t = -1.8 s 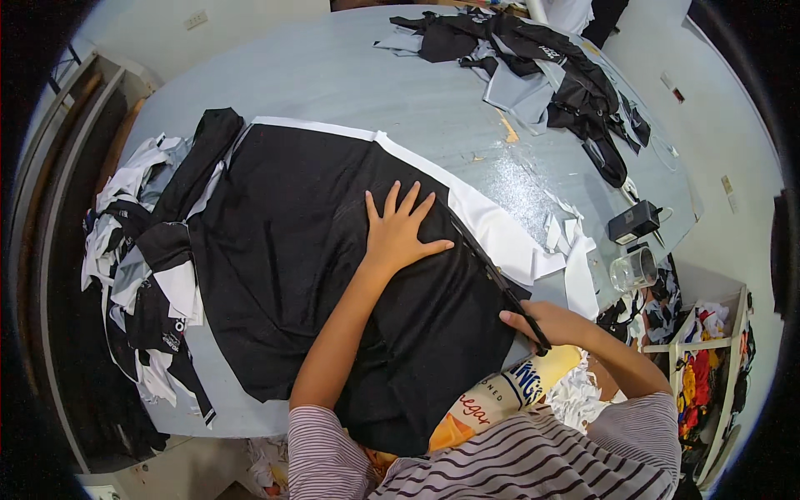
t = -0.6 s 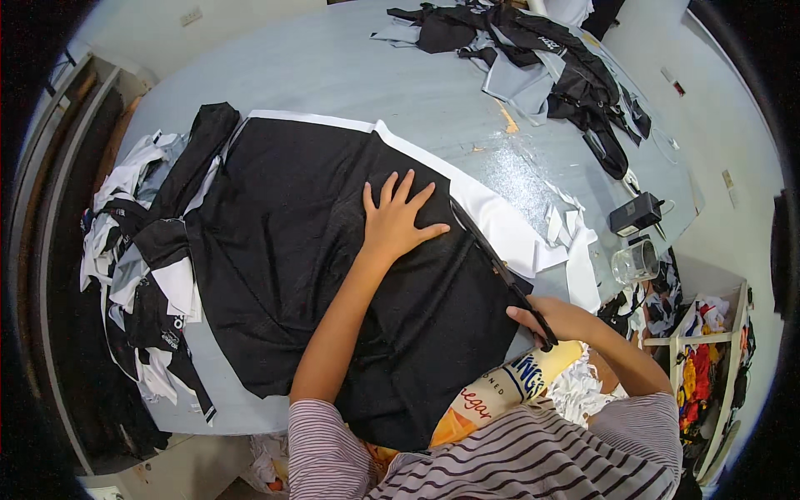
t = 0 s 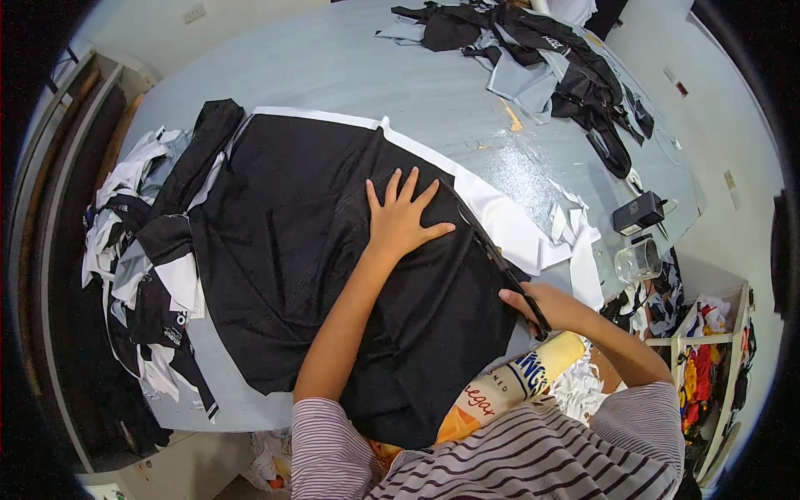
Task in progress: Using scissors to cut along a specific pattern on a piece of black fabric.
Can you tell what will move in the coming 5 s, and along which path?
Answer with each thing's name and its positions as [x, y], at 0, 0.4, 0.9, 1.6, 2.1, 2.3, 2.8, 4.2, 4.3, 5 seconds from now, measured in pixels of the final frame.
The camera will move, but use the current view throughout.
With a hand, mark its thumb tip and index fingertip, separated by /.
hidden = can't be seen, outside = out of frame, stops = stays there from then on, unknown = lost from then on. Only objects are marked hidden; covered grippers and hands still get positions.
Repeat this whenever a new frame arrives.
large black scissors: [501, 262] [504, 262] [511, 263] [503, 252] [510, 252] [514, 255] [543, 304] [550, 305] [546, 305] [549, 284]
black fabric panel: [354, 275] [355, 275] [353, 276] [352, 275] [350, 274] [346, 273] [351, 272] [369, 257] [366, 264] [366, 267]
white fabric edge strip: [499, 215] [499, 215] [499, 215] [499, 215] [499, 215] [499, 215] [541, 252] [545, 250] [537, 249] [537, 249]
left hand: [451, 230]/[435, 182] [450, 232]/[435, 183] [446, 236]/[435, 186] [451, 221]/[436, 182] [448, 225]/[435, 182] [442, 227]/[433, 185] [465, 269]/[473, 230] [439, 192]/[424, 163] [472, 227]/[450, 191] [480, 253]/[465, 208]
right hand: [501, 292]/[527, 317] [503, 294]/[527, 317] [511, 297]/[533, 316] [503, 282]/[532, 305] [510, 282]/[536, 305] [516, 285]/[541, 305] [552, 347]/[563, 349] [564, 356]/[563, 357] [563, 358]/[566, 354] [566, 324]/[579, 326]

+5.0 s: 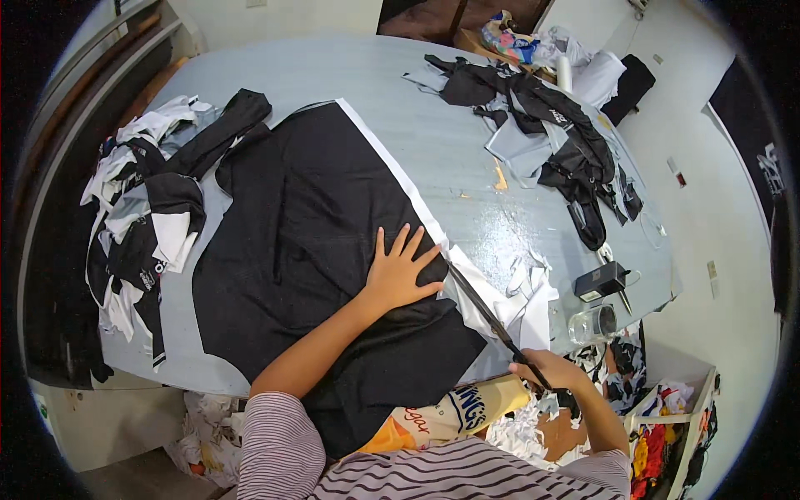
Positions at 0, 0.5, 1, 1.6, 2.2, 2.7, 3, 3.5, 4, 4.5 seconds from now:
large black scissors: [499, 329] [498, 325] [496, 322] [495, 323] [486, 313] [480, 301] [476, 296] [467, 282] [461, 270] [451, 252]
white fabric edge strip: [495, 297] [495, 297] [495, 297] [495, 297] [495, 297] [495, 297] [495, 297] [495, 297] [470, 264] [450, 237]
right hand: [508, 367]/[523, 374] [505, 357]/[519, 365] [501, 355]/[517, 365] [498, 354]/[513, 368] [489, 345]/[507, 360] [483, 333]/[500, 348] [478, 327]/[496, 344] [471, 309]/[491, 329] [459, 295]/[485, 315] [450, 275]/[476, 303]

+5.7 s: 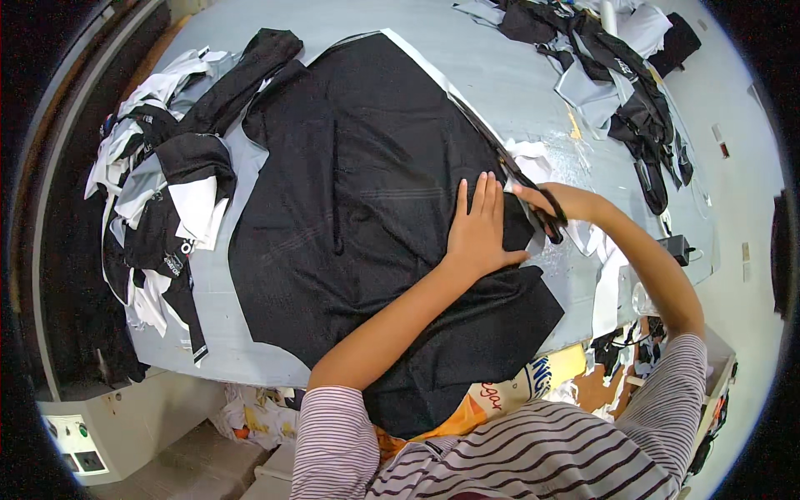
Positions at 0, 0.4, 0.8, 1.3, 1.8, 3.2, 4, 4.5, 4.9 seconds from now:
large black scissors: [511, 164] [503, 156] [496, 144] [492, 136] [476, 118] [458, 94] [467, 97] [542, 226] [550, 304]
black fabric panel: [388, 230] [386, 229] [385, 230] [382, 231] [379, 232] hidden [381, 230] [392, 272] [395, 281]
white fabric edge strip: [530, 160] [553, 169] stops
right hand: [514, 190]/[544, 224] [505, 173]/[537, 209] [494, 165]/[526, 194] [489, 152]/[521, 178] [477, 131]/[510, 165] [451, 107]/[477, 130] [468, 114]/[494, 136] [552, 263]/[556, 281] [555, 348]/[553, 348]

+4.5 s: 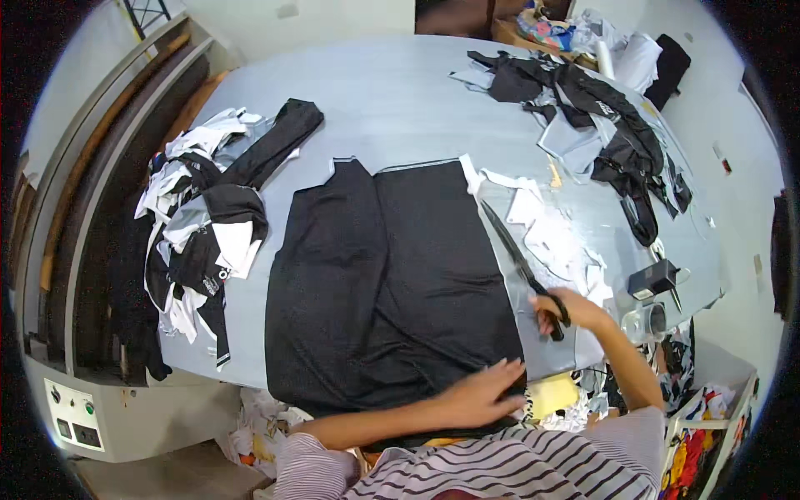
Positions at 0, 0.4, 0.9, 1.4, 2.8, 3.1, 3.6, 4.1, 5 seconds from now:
large black scissors: [524, 267] [536, 337] [530, 344] [522, 331] [505, 303] [502, 302] [494, 288] [488, 278] [532, 314]
black fabric panel: [390, 306] [395, 317] [394, 334] [395, 328] hidden hidden hidden hidden [392, 318]
left hand: [521, 402]/[521, 367] [458, 257]/[443, 223] [458, 259]/[450, 231] [476, 275]/[453, 221] unknown
right hand: [532, 298]/[541, 316] [540, 377]/[541, 379] [531, 390]/[535, 387] [530, 369]/[539, 376] [506, 333]/[522, 352] [502, 329]/[517, 349] [492, 316]/[512, 339] [485, 301]/[507, 327] [532, 340]/[520, 359]

